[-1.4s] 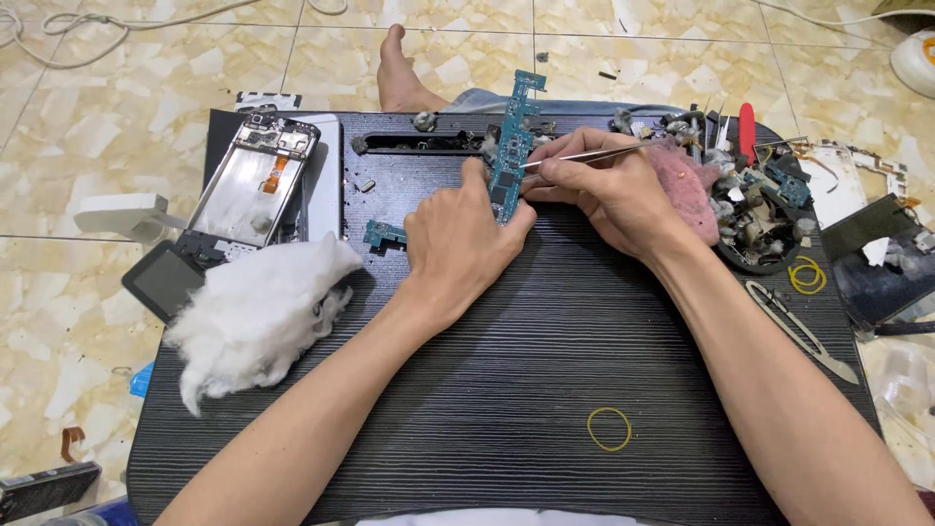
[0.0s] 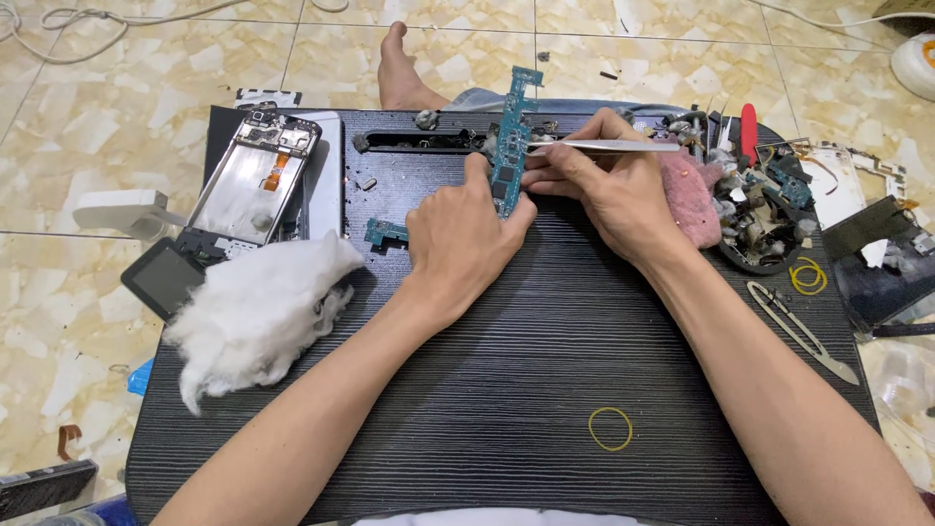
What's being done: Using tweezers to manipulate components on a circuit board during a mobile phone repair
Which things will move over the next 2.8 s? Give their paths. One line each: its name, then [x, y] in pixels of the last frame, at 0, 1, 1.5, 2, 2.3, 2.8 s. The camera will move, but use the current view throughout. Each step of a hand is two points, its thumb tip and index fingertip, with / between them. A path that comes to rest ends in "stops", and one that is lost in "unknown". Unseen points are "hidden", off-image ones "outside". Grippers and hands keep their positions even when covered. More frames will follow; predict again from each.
metal tweezers: [605, 145] [598, 159] [596, 160] [596, 163] [597, 161] [592, 156]
left hand: [523, 198]/[483, 180] [521, 200]/[484, 169] [519, 204]/[483, 170] [519, 208]/[484, 170] [519, 203]/[485, 163] [524, 199]/[486, 148]
right hand: [547, 147]/[560, 150] [538, 172]/[559, 168] [533, 169]/[550, 168] [528, 173]/[550, 171] [527, 163]/[545, 162] [534, 158]/[548, 163]

